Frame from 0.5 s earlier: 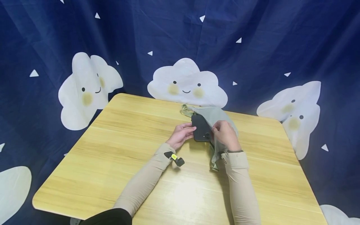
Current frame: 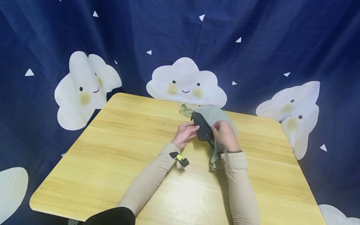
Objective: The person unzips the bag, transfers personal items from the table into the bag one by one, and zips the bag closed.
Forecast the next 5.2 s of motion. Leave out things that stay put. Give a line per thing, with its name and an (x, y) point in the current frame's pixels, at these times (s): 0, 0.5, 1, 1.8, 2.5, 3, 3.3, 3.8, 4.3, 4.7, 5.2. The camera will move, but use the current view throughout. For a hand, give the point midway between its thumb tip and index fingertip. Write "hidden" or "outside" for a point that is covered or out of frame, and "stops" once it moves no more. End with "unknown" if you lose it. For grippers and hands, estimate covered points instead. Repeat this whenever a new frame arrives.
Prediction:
left hand: (197, 125) (199, 126) (199, 126) (198, 126) (198, 126) (198, 125) (198, 125) (199, 124) (203, 130) (206, 130) (206, 129)

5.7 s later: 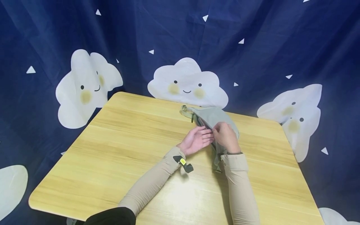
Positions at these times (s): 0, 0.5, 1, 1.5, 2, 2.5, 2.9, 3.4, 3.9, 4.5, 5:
gray-green zippered waist bag: (217, 120) (217, 120) (217, 128) (220, 129) (220, 130) (219, 129) (214, 127) (207, 126) (197, 123) (193, 122) (192, 122)
left hand: (208, 130) (206, 132) (192, 124) (185, 109) (192, 107) (190, 113) (184, 117) (175, 124) (165, 130) (160, 132) (159, 131)
right hand: (214, 131) (214, 131) (230, 130) (241, 136) (239, 140) (237, 137) (235, 134) (228, 128) (218, 122) (217, 119) (208, 111)

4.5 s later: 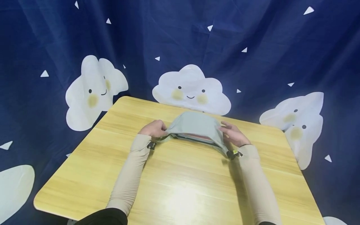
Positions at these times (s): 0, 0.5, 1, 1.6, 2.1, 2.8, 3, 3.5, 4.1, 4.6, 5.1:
right hand: (220, 124) (211, 116) (182, 130) (171, 139) (171, 139) (172, 140) (172, 140) (173, 141) (175, 140) (177, 140) (179, 140)

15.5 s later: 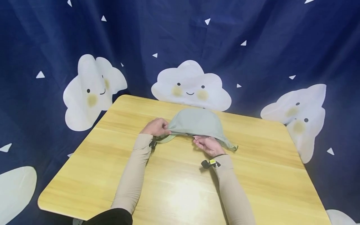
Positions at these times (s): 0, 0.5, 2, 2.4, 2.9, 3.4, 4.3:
right hand: (195, 140) (194, 140) (199, 141) (200, 141) (202, 142) stops

